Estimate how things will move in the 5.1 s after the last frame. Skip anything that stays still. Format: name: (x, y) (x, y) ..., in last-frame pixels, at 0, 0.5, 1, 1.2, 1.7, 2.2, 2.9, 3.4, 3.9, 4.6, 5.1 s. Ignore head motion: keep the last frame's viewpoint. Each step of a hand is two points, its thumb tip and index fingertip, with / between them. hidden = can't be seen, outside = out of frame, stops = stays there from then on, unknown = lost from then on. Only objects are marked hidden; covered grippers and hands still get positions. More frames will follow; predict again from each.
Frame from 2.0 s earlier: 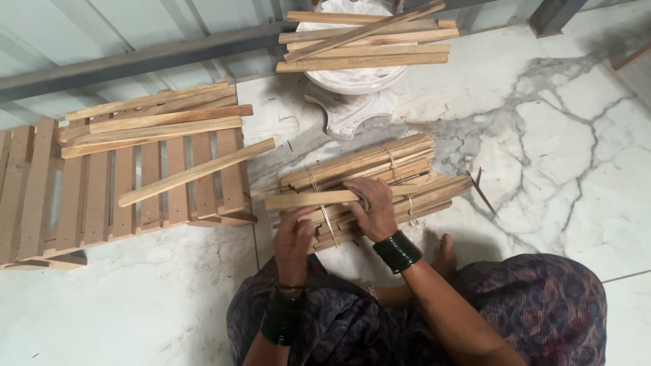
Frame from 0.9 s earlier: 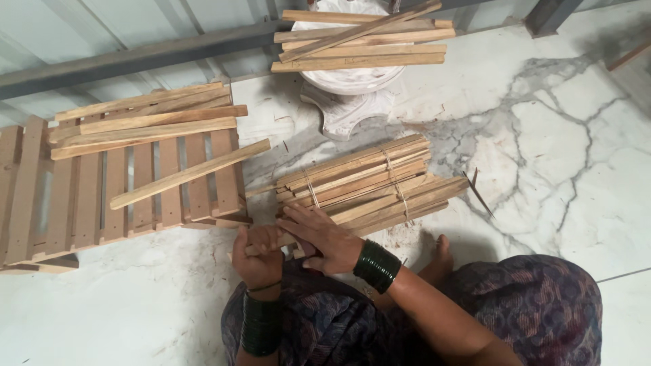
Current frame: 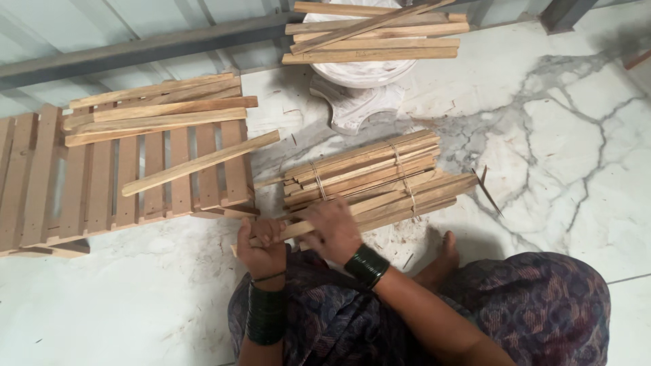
right hand: (306, 239)/(302, 215) (317, 233)/(309, 217) (373, 214)/(363, 194) (340, 229)/(325, 207) (344, 220)/(335, 203) (364, 214)/(348, 194) (374, 212)/(363, 191) (358, 216)/(343, 201) (329, 230)/(313, 210) (327, 230)/(311, 209) (314, 241)/(296, 214)

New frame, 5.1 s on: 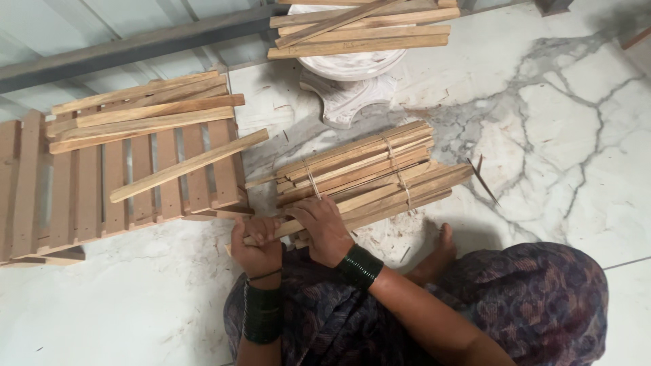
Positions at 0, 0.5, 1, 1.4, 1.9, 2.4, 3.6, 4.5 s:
light wooden slat: (312, 219) (314, 215) (315, 214) (314, 215) (320, 206) (307, 207) (302, 217) (303, 221)
left hand: (236, 220)/(253, 240) (239, 215)/(258, 237) (239, 214)/(258, 234) (256, 233)/(262, 212) (285, 224)/(278, 212) (263, 210)/(260, 210) (244, 212)/(260, 214) (250, 214)/(268, 227)
right hand: (311, 238)/(291, 212) (346, 218)/(338, 195) (377, 206)/(357, 180) (338, 227)/(309, 203) (369, 190)/(356, 181) (366, 198)/(349, 181) (319, 236)/(288, 207) (328, 217)/(316, 196)

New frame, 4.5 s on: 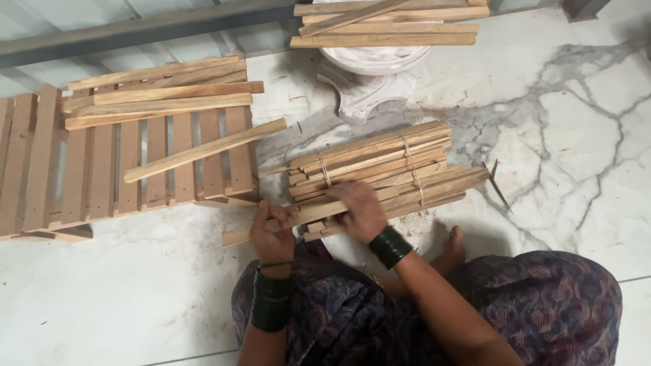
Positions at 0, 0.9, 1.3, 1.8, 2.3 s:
right hand: (336, 212)/(326, 190) (356, 206)/(350, 179) (326, 220)/(307, 197) (335, 216)/(325, 192) (355, 205)/(341, 187)

